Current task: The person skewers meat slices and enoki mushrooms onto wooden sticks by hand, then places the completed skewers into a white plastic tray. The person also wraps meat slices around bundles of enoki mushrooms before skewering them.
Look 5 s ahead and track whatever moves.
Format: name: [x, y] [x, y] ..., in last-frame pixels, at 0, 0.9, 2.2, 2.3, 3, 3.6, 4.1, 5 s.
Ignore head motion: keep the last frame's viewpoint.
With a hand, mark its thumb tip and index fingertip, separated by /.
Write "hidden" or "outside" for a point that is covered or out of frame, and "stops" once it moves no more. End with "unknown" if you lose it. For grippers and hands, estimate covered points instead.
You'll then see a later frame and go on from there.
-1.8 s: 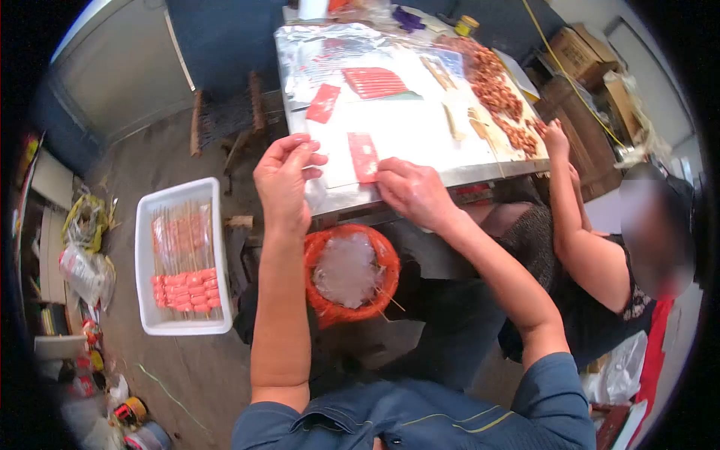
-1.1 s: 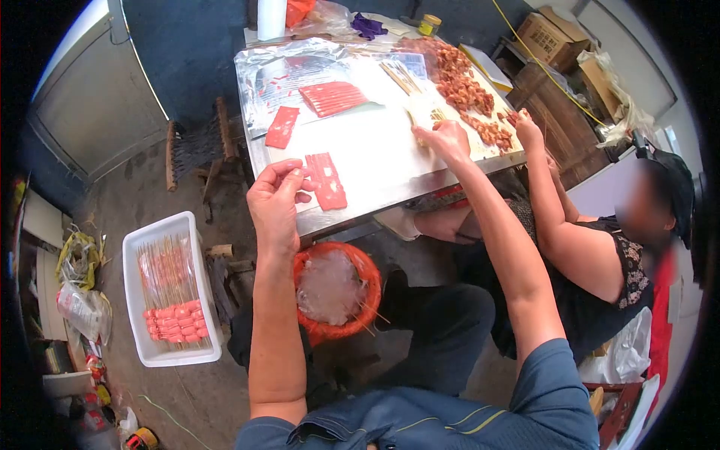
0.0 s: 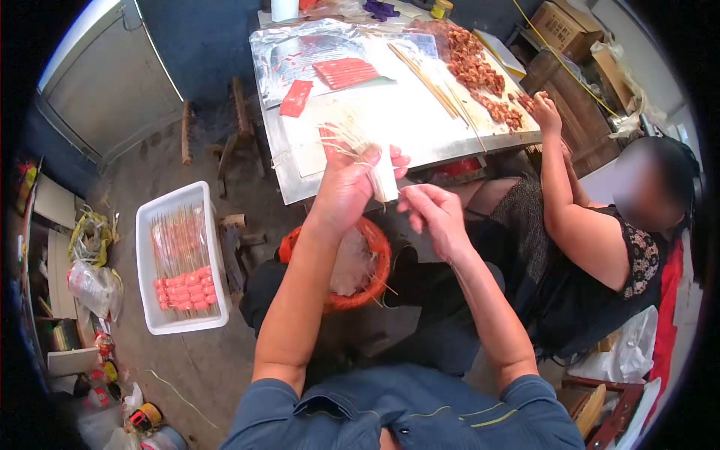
large bunch of enoki mushrooms: [371, 155] [405, 172] [432, 136] stops
small bundle of enoki strands: hidden [426, 171] [464, 213] [457, 213] [402, 226] [406, 272] [403, 271] [384, 283]
left hand: [374, 146]/[389, 145] [411, 184]/[415, 169] [443, 195]/[434, 183] [442, 229]/[439, 221] [413, 238]/[414, 238] [399, 276]/[407, 262] [396, 275]/[398, 273] [380, 284]/[375, 280]
right hand: [411, 187]/[399, 199] [418, 182]/[423, 187] [457, 220]/[458, 230] [452, 220]/[452, 228] [418, 257]/[422, 243] [418, 272]/[419, 271] [404, 280]/[405, 276] [383, 294]/[381, 279]

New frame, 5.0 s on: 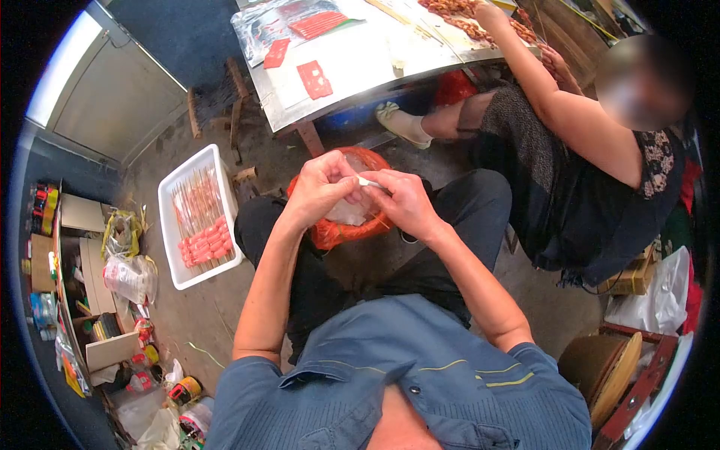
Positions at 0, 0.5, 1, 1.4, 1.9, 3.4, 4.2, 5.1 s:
small bundle of enoki strands: [364, 181] [363, 170] [361, 172] [358, 173] [363, 177] [353, 178] [328, 114] hidden
left hand: [360, 180]/[355, 179] [358, 174]/[361, 170] [358, 176]/[364, 175] [352, 172]/[356, 174] [347, 173]/[350, 170] [355, 181]/[359, 177] [323, 114]/[327, 112] [316, 97]/[312, 96]
right hand: [365, 192]/[363, 178] [367, 174]/[366, 179] [368, 176]/[367, 169] [362, 184]/[357, 173] [363, 186]/[363, 176] [367, 178]/[365, 172] [334, 114]/[335, 113] [328, 98]/[326, 94]

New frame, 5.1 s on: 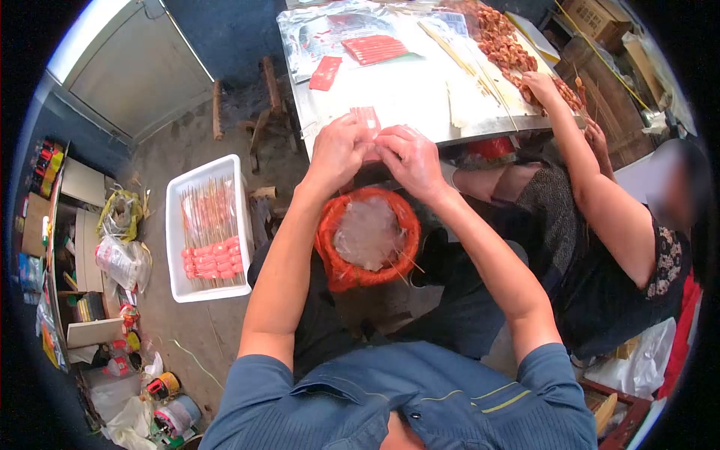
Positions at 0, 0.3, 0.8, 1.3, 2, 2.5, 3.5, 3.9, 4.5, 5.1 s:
red meat slice: [367, 124] [367, 129] [366, 127] [366, 125] [365, 121] [363, 116] [365, 118] [364, 113] [391, 129] [384, 118]
left hand: [368, 144]/[364, 141] [369, 151]/[364, 147] [370, 148]/[370, 143] [369, 141]/[365, 138] [368, 135]/[365, 131] [366, 128]/[363, 122] [362, 120]/[358, 115] [357, 111]/[355, 109] [383, 132]/[392, 115] [381, 123]/[385, 110]
right hand: [381, 149]/[380, 143] [380, 164]/[382, 152] [379, 149]/[378, 142] [378, 150]/[376, 143] [378, 142]/[376, 133] [376, 127]/[375, 121] [371, 123]/[373, 120] [369, 118]/[368, 110] [400, 119]/[398, 121] [491, 96]/[491, 96]

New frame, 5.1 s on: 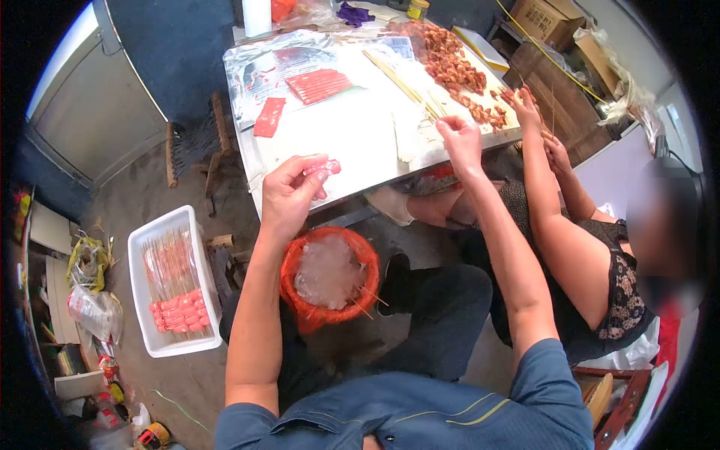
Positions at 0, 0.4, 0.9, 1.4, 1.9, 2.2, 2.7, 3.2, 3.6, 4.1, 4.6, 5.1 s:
red meat slice: [327, 168] [326, 165] [320, 156] [295, 148] [277, 144] [276, 146] [282, 146] [329, 166] [367, 142] [367, 135] stops
wooden skewer: hidden hidden [428, 103] [384, 142] [317, 207] [317, 210] [319, 213] [345, 219] [377, 189] [381, 184] stops
left hand: [324, 173]/[327, 158] [323, 167]/[326, 155] [316, 159]/[319, 150] [294, 150]/[295, 143] [268, 152]/[265, 143] [268, 155]/[263, 145] [276, 154]/[274, 143] [328, 171]/[330, 160] [353, 152]/[352, 128] [242, 138]/[239, 129] [208, 154]/[203, 147] [206, 158]/[203, 150]
right hand: [439, 123]/[438, 123] [428, 98]/[433, 99] [430, 98]/[434, 98] [405, 143]/[401, 133] [351, 266]/[350, 258] [348, 265]/[346, 260] [347, 268]/[343, 266] [354, 253]/[349, 250] [376, 188]/[373, 191] [392, 171]/[396, 168] [262, 138]/[266, 132] [267, 127]/[276, 126]

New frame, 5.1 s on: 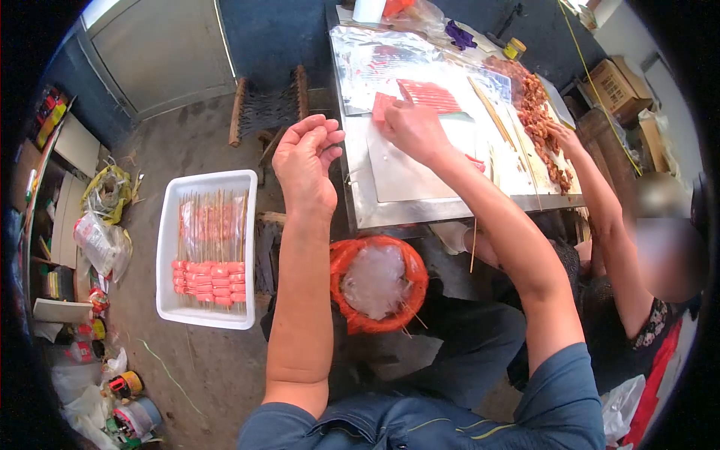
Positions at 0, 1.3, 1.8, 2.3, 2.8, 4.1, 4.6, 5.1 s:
red meat slice: [382, 109] [414, 186] stops
large bunch of enoki mushrooms: [498, 169] [500, 179] [544, 190] [492, 215] [493, 222] [494, 227] [500, 234] [503, 236]
left hand: [321, 128]/[319, 118] [448, 162]/[452, 158] [510, 215]/[510, 219] [493, 204]/[500, 189] [499, 230]/[496, 211] [493, 243]/[495, 220] [499, 257]/[499, 226] [503, 257]/[504, 225]
right hand: [385, 121]/[392, 123] [499, 178]/[505, 177] [566, 215]/[548, 201] [511, 235]/[495, 246] [494, 239]/[498, 237] [498, 246]/[503, 254] stops

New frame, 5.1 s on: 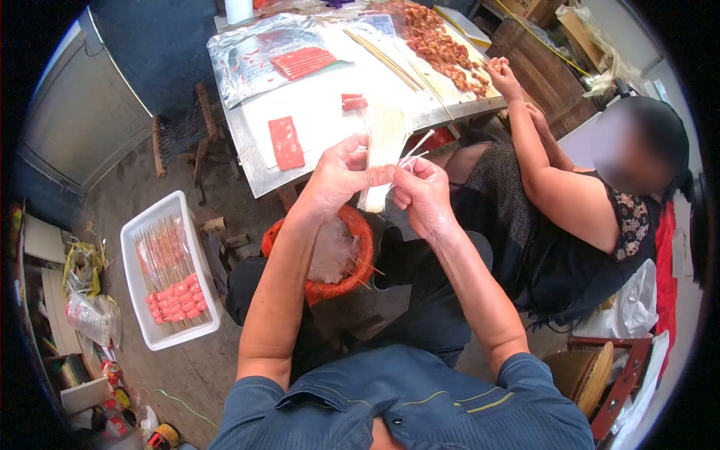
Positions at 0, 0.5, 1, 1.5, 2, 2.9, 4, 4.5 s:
large bunch of enoki mushrooms: [382, 152] [373, 147] [346, 140] [401, 110] [411, 111] stops
small bundle of enoki strands: [412, 153] [409, 154] [437, 161] [458, 187] [450, 188] [381, 202] [398, 249] [394, 242]
left hand: [391, 172]/[387, 143] [384, 161]/[378, 134] [357, 140]/[349, 123] [417, 102]/[406, 93] [434, 183]/[432, 176] [392, 209]/[396, 207] [392, 257]/[398, 244] [384, 246]/[387, 240]
right hand: [392, 166]/[396, 171] [396, 161]/[400, 168] [428, 160]/[430, 166] [449, 190]/[450, 190] [443, 190]/[442, 194] [407, 230]/[415, 204] [408, 256]/[408, 249] [394, 242]/[393, 244]

